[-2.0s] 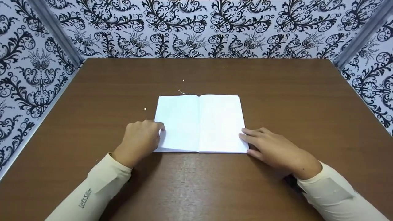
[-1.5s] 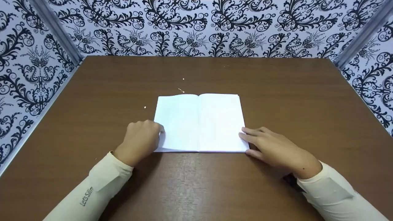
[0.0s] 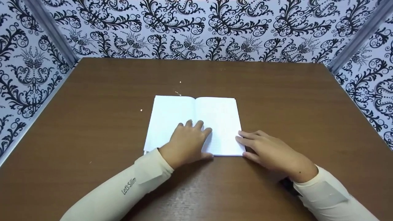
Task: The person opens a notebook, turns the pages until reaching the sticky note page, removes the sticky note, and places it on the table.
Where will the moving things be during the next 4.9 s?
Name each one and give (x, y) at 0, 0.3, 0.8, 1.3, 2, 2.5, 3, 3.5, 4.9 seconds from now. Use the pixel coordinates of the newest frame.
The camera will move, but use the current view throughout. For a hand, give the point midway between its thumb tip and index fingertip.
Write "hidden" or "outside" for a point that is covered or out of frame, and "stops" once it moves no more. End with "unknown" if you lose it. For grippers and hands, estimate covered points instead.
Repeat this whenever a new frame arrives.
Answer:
left hand: (212, 146) (211, 147) (210, 147) (209, 148) (208, 144) (210, 136) (202, 124) (188, 115) (154, 133)

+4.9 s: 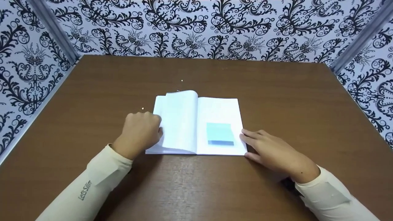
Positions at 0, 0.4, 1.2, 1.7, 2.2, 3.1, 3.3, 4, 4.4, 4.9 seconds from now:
blue sticky note: (220, 133) (220, 133) (220, 133) (220, 133) (220, 133) (220, 133) (213, 131) (212, 127) (214, 124) (221, 115)
left hand: (155, 131) (152, 134) (153, 138) (168, 134) (199, 126) (200, 135) (201, 137) (205, 141) stops
right hand: (243, 146) (243, 146) (243, 146) (243, 147) (244, 145) (215, 137) (215, 139) (216, 135) (220, 128) (229, 117)

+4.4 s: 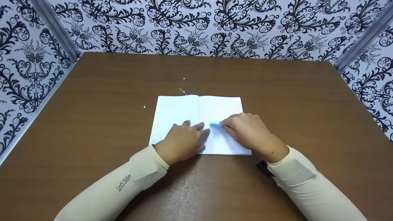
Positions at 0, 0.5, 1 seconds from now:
blue sticky note: (219, 125) (226, 116) (231, 107)
right hand: (223, 128) (233, 116) (240, 108)

